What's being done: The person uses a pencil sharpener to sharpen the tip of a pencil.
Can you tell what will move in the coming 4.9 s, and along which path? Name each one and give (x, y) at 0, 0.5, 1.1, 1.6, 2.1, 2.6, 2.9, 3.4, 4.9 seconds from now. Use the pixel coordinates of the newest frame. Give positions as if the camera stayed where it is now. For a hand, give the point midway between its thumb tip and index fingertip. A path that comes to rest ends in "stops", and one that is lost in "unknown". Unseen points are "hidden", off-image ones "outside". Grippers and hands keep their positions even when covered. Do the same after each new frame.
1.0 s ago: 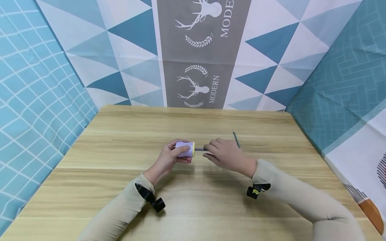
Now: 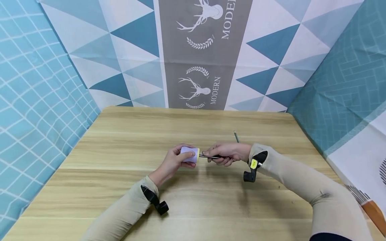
purple pencil sharpener with yellow lid: (190, 155) (186, 149) (187, 153) (189, 153) (189, 153) (185, 150) (184, 149) (183, 148) (181, 145)
dark pencil with eraser: (217, 157) (210, 150) (211, 156) (217, 158) (218, 159) (220, 160) (222, 160) (229, 153) (251, 148)
left hand: (190, 152) (187, 147) (188, 149) (190, 151) (189, 151) (185, 148) (185, 147) (183, 146) (180, 143)
right hand: (204, 159) (201, 152) (201, 158) (203, 158) (203, 160) (209, 160) (210, 158) (220, 147) (245, 141)

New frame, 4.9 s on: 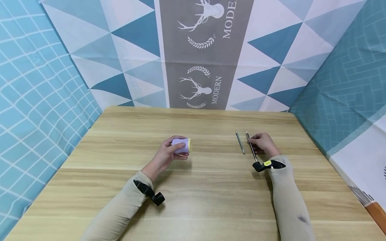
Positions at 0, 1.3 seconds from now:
purple pencil sharpener with yellow lid: (182, 145) (165, 135)
left hand: (180, 143) (164, 135)

